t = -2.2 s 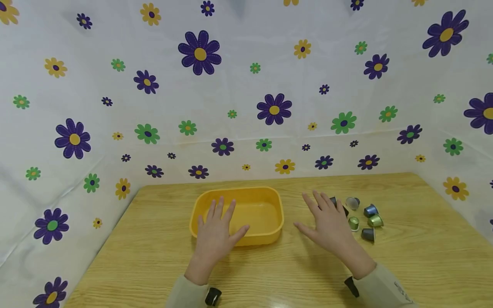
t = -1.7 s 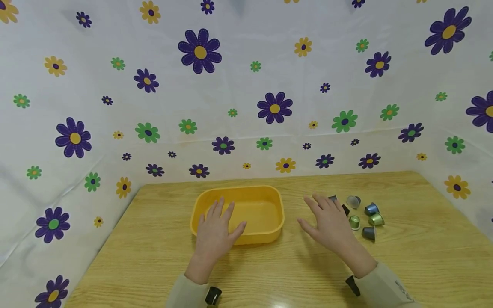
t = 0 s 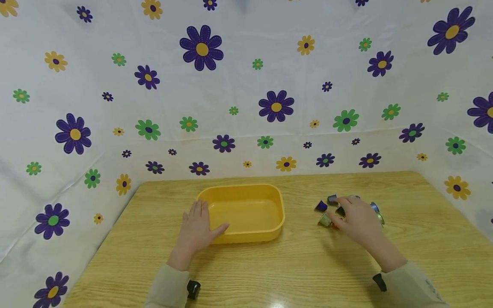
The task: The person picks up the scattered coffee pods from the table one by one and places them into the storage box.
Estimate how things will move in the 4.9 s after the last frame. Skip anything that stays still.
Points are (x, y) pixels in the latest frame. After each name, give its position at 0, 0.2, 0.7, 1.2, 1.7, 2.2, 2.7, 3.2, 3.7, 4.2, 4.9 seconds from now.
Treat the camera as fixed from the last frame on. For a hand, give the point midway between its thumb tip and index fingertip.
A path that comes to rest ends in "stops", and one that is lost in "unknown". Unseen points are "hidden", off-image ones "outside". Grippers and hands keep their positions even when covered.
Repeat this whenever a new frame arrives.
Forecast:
right hand: (319, 204) (323, 201) (334, 204) (346, 204) (359, 207) (360, 209) (360, 211) (361, 214) stops

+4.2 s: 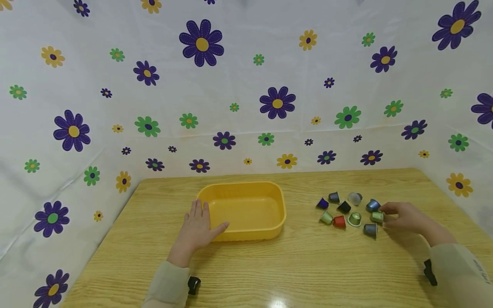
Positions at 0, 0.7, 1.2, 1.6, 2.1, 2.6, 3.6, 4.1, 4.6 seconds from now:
light green coffee pod: (377, 217) (377, 217) (378, 216) (377, 212) (374, 210) (367, 209) (349, 206) (336, 205) (325, 205)
right hand: (363, 215) (362, 216) (363, 215) (362, 210) (360, 207) (353, 206) (337, 203) (324, 203) (315, 203)

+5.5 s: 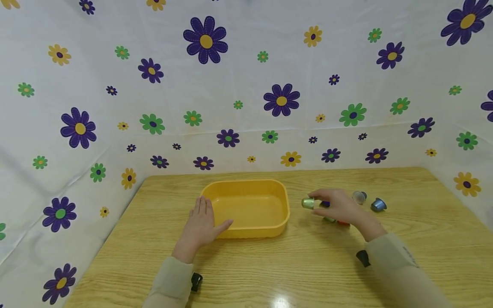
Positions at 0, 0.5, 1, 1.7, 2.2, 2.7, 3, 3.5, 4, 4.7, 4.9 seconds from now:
light green coffee pod: (308, 204) (299, 202) (288, 202) (277, 204) (266, 202) (256, 202) (250, 203) (238, 207) (230, 208) (224, 208) (222, 208)
right hand: (298, 201) (289, 199) (279, 198) (268, 201) (259, 200) (250, 200) (243, 201) (233, 205) (225, 205) unknown

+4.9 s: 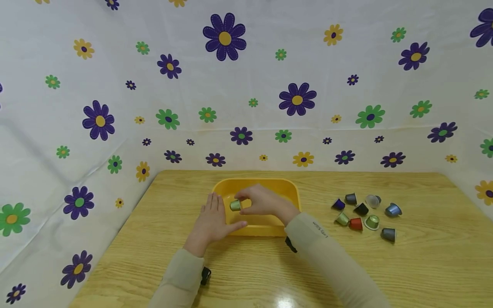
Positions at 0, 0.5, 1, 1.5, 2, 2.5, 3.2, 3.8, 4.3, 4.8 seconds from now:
light green coffee pod: (235, 205) (231, 222) stops
right hand: (230, 203) (229, 204) (232, 203) (239, 201) (251, 199) (262, 198) (281, 198) (299, 197) (310, 199) (325, 203)

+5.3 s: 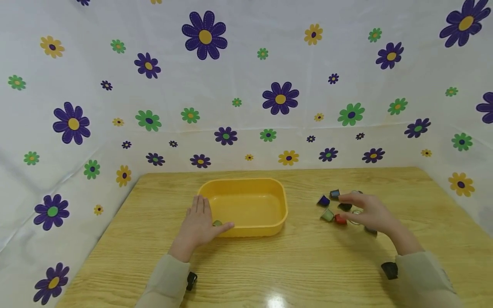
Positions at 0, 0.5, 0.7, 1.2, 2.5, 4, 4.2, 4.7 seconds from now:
right hand: (326, 204) (338, 204) (342, 205) (352, 209) (357, 214) (355, 227) stops

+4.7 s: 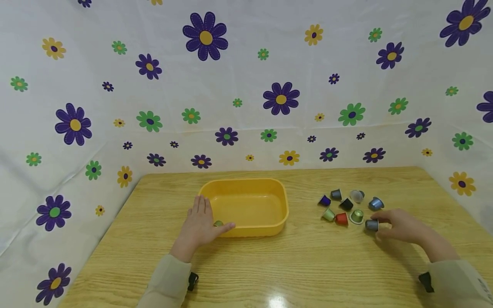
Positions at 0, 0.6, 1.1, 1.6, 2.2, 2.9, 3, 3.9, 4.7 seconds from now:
gray coffee pod: (372, 225) (370, 218) (361, 219) (352, 216) (332, 211) (317, 207) (314, 207) (292, 205) (277, 207)
right hand: (356, 223) (355, 215) (348, 215) (339, 212) (320, 208) (307, 205) (305, 204) (283, 202) (269, 204)

